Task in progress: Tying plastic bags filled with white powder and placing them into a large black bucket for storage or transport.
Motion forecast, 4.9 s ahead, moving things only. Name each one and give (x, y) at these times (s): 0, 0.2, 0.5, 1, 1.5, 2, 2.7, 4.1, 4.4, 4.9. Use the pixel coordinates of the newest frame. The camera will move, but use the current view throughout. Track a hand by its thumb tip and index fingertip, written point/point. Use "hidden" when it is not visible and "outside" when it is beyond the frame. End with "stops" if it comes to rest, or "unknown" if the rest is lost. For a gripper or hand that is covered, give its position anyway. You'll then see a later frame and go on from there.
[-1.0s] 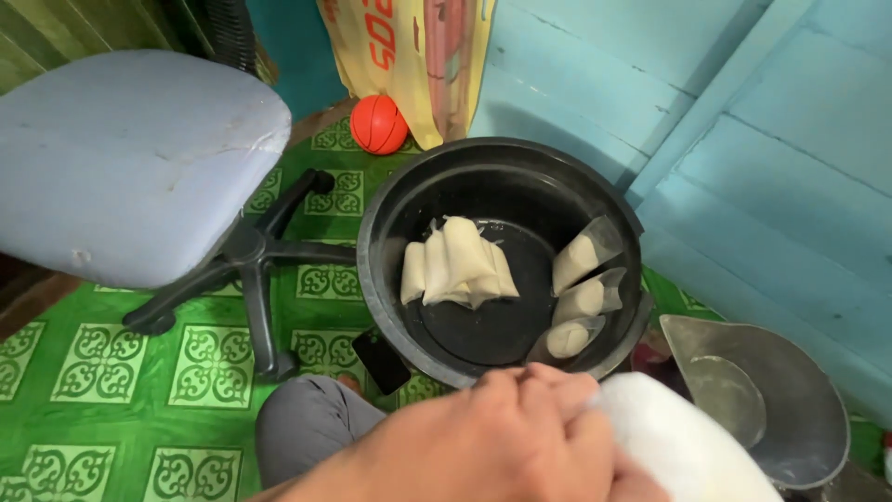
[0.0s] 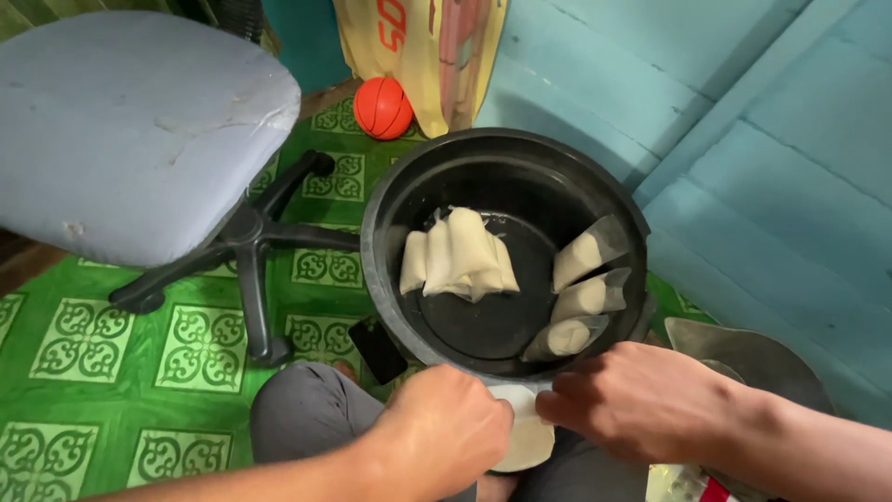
plastic bag of white powder: (523, 431) (519, 436) (512, 435) (517, 411) (505, 399) (609, 408) (507, 377) (497, 392) (500, 387) (505, 384)
left hand: (475, 435)/(460, 435) (498, 473)/(461, 448) (483, 449)/(446, 451) (492, 400)/(496, 419) (494, 372)/(478, 378) (570, 434)/(540, 434) (470, 377)/(468, 372) (491, 381)/(496, 389) (490, 401)/(498, 385) (500, 375)/(497, 376)
right hand: (570, 421)/(565, 409) (560, 438)/(576, 437) (543, 429)/(572, 450) (552, 407)/(578, 433) (524, 408)/(533, 433) outside (543, 388)/(547, 386) (534, 375)/(508, 378) (548, 412)/(515, 370) (521, 370)/(545, 346)

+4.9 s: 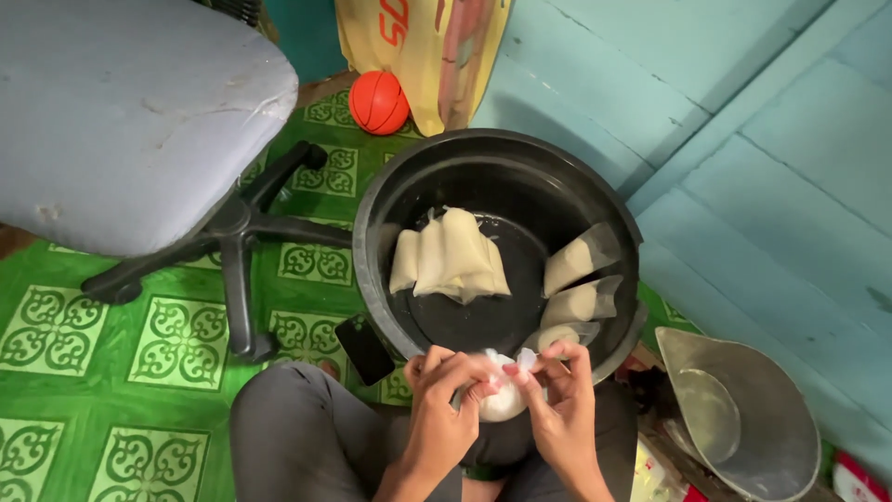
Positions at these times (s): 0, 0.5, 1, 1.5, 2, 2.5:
left hand: (497, 386)/(494, 388) (497, 389)/(499, 388) (490, 397)/(487, 359) (498, 400)/(489, 368) (504, 410)/(480, 374) (495, 406)/(486, 369)
right hand: (517, 379)/(543, 355) (508, 380)/(503, 374) (503, 393)/(501, 385) (514, 401)/(511, 404) (523, 403)/(506, 399) (526, 416)/(519, 408)

